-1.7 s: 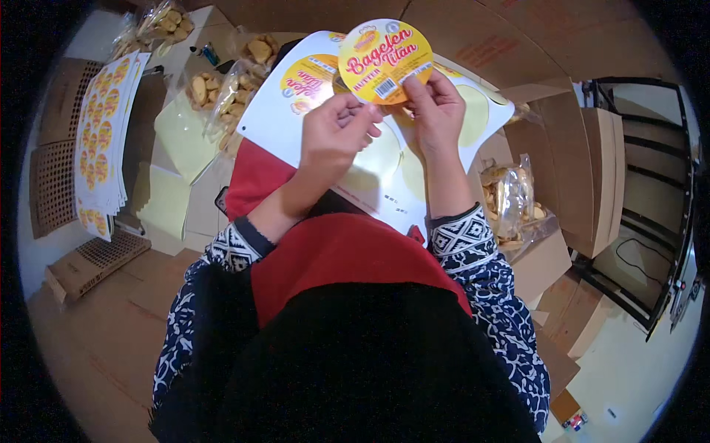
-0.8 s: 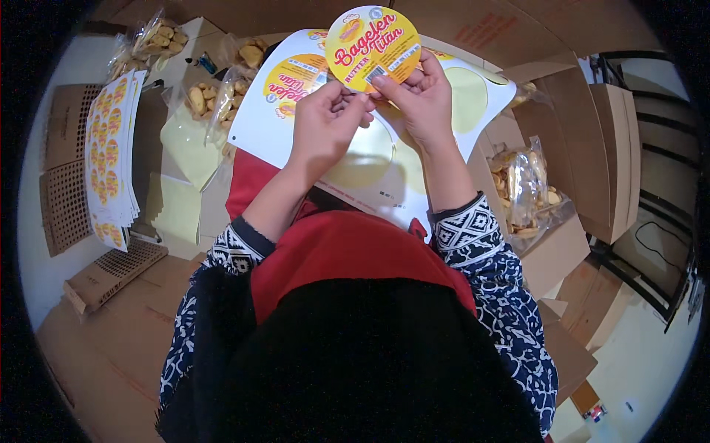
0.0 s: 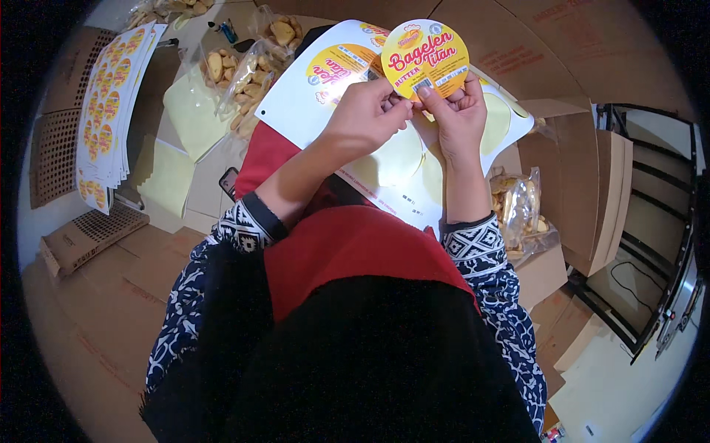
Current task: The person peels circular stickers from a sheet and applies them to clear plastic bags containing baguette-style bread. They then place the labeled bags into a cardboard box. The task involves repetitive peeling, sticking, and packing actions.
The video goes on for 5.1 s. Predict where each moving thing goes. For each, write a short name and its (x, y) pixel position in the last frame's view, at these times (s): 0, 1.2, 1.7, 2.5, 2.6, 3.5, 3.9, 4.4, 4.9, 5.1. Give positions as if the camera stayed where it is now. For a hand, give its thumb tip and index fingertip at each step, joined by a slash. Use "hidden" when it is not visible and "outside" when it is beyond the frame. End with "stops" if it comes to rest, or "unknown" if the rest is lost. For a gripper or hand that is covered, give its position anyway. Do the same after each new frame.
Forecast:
round yellow Bagelen sticker: (425, 60) (434, 58) (435, 59) (427, 59) (451, 54) (439, 56) (439, 57) (479, 50) (441, 41) (453, 41)
left hand: (407, 103)/(410, 100) (414, 99)/(415, 100) (413, 98)/(408, 107) (399, 102)/(397, 107) (392, 106)/(390, 111) (308, 108)/(303, 112) (304, 116)/(286, 120) (399, 130)/(393, 128) (390, 124)/(390, 118) (358, 111)/(360, 100)
right hand: (424, 88)/(445, 66) (433, 84)/(453, 68) (429, 84)/(454, 67) (429, 83)/(463, 65) (439, 80)/(471, 66) (433, 83)/(468, 63) (434, 82)/(470, 63) (412, 103)/(456, 68) (407, 107)/(485, 60) (419, 100)/(492, 61)

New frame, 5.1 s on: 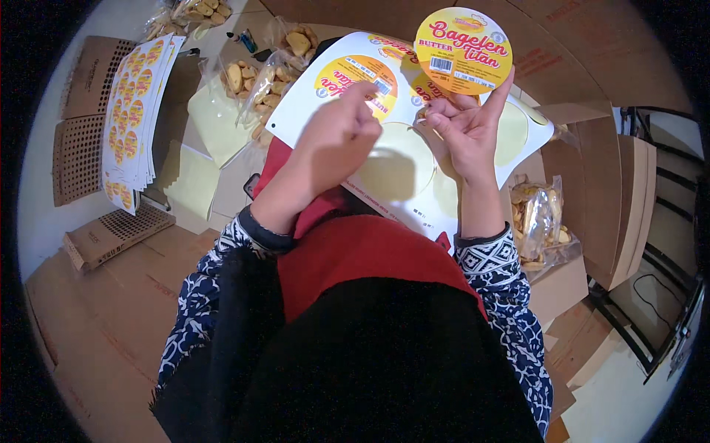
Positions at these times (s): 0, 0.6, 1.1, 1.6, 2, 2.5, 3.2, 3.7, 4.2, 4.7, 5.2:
round yellow Bagelen sticker: (463, 51) (379, 60) (338, 73) (470, 70) (389, 75) (358, 85) (371, 65) (450, 73) (510, 90) (504, 100) (447, 89)
white sheet of round stickers: (410, 124) (403, 131) (399, 120) (405, 125) (410, 141) (413, 142) (403, 131) (409, 130) (443, 143) (443, 139) (430, 137)
left hand: (373, 125)/(375, 114) (308, 141)/(286, 100) (310, 149)/(284, 108) (323, 163)/(332, 155) (335, 170)/(343, 158) (332, 167)/(339, 143) (333, 170)/(312, 129) (357, 181)/(364, 140) (396, 176)/(407, 161) (402, 173)/(409, 163) (381, 163)/(387, 144)
right hand: (431, 113)/(504, 69) (370, 151)/(437, 55) (336, 153)/(362, 85) (390, 203)/(570, 118) (356, 161)/(421, 91) (349, 169)/(392, 87) (362, 146)/(400, 65) (373, 169)/(484, 123) (431, 172)/(558, 127) (426, 182)/(533, 141) (399, 170)/(476, 132)

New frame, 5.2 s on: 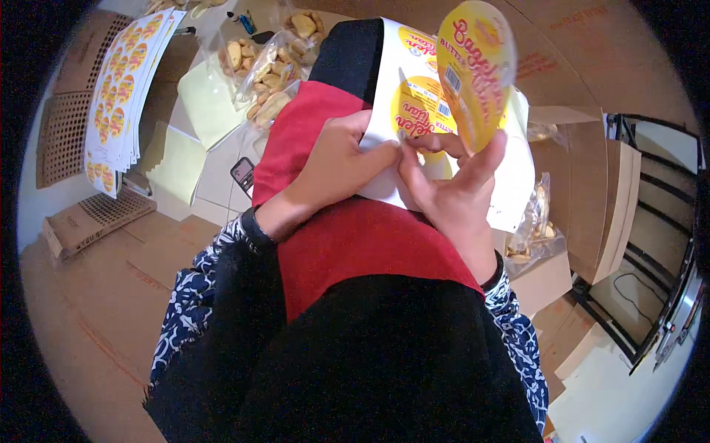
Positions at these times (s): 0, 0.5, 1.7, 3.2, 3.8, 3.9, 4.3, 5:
round yellow Bagelen sticker: (475, 75) (466, 67) (597, 173) hidden hidden hidden hidden (575, 106)
white sheet of round stickers: (444, 122) (418, 105) (441, 114) (420, 100) stops
clear plastic bag of bread: hidden hidden (534, 141) (579, 165) (587, 153) (549, 120) (527, 128) (426, 126)
left hand: (392, 144)/(397, 126) (329, 118)/(314, 86) (380, 142)/(394, 89) (366, 118)/(395, 95) (451, 152)/(465, 0) (477, 164)/outside (466, 133)/outside (402, 127)/(382, 86)
right hand: (411, 152)/(507, 118) (459, 113)/(507, 75) (563, 146)/(589, 168) unknown

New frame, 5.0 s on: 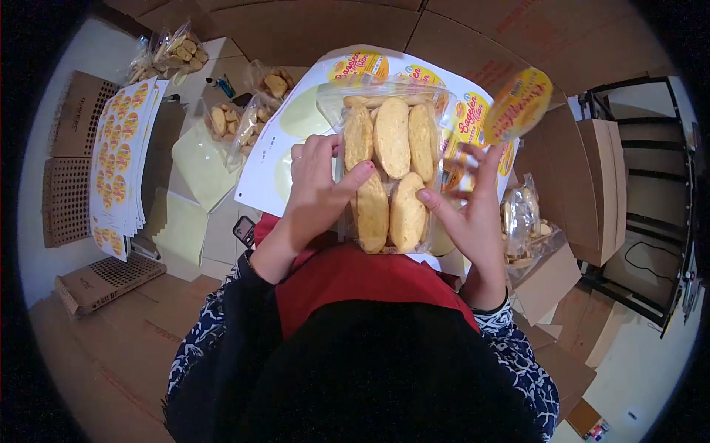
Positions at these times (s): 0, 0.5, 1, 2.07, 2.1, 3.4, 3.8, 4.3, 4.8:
round yellow Bagelen sticker: (518, 105) (418, 138) (402, 155) (400, 154) (400, 155) (409, 176) (407, 191) (407, 205) (427, 255)
clear plastic bag of bread: (388, 164) (391, 165) (391, 165) (391, 165) (391, 165) (404, 171) (407, 174) (409, 176) (460, 190)
left hand: (366, 171)/(343, 137) (369, 151)/(363, 140) (365, 166)/(357, 169) (369, 172)/(359, 178) (369, 172)/(356, 178) (387, 154)/(323, 96) (398, 156)/(314, 97) (379, 177)/(360, 119) (428, 248)/(394, 115)
right hand: (431, 189)/(490, 136) (485, 166)/(460, 144) (446, 151)/(475, 113) (438, 153)/(477, 113) (437, 154)/(476, 113) (426, 142)/(492, 114) (438, 145)/(506, 119) (480, 156)/(486, 119) (582, 158)/(528, 138)

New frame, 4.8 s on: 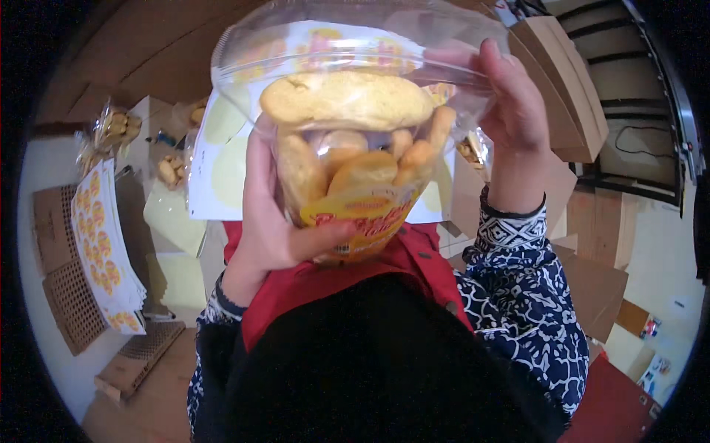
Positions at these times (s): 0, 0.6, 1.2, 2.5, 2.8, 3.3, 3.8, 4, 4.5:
round yellow Bagelen sticker: (357, 221) (507, 73) (489, 80) hidden hidden hidden hidden hidden hidden
white sheet of round stickers: (322, 127) (339, 117) (325, 120) (330, 107) (311, 127) (312, 130) (310, 130) (307, 133) (304, 128)
clear plastic bag of bread: (357, 138) (521, 78) (504, 84) (457, 91) stops
round yellow Bagelen sticker: hidden (425, 119) (425, 119) (425, 119) (425, 119) (351, 119) (349, 119) (340, 124) (342, 122)
left hand: (347, 215)/(278, 96) (259, 149)/(245, 115) (253, 171)/(234, 138) (226, 158)/(214, 147) (326, 188)/(324, 170) (326, 179)/(328, 167) (326, 178)/(322, 164) stops
right hand: (500, 41)/(431, 50) (573, 103)/(564, 96) (519, 95)/(519, 100) (388, 156)/(372, 111) (352, 209)/(336, 150) (333, 170)/(336, 152) (332, 166)/(332, 157) (327, 163)/(331, 154) (326, 170)/(335, 150)

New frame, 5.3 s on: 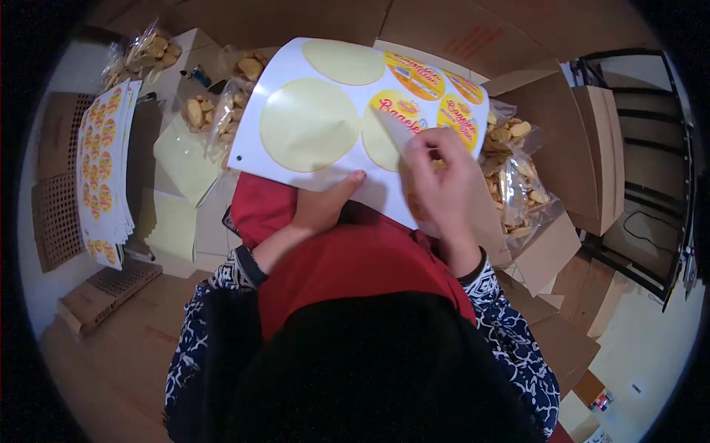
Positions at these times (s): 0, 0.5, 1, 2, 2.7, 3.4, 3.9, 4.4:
white sheet of round stickers: (364, 120) (352, 129) (381, 122) (347, 123) (348, 141) (376, 125) (378, 121) (386, 115)
round yellow Bagelen sticker: (399, 122) (475, 98) (369, 117) (424, 39) (446, 25) (429, 20) (432, 15) (433, 1)
left hand: (360, 175)/(359, 168) (346, 191)/(347, 184) (313, 135)/(354, 117) (338, 144)/(298, 96) (316, 104)/(357, 106) (375, 103)/(399, 104) (381, 103)/(402, 115) (396, 105)/(419, 115)
right hand: (418, 142)/(419, 143) (477, 138)/(477, 133) (363, 185)/(372, 159) (390, 120)/(413, 70) (395, 119)/(415, 75) (398, 119)/(429, 65) (413, 112)/(425, 59) (408, 110)/(417, 41)

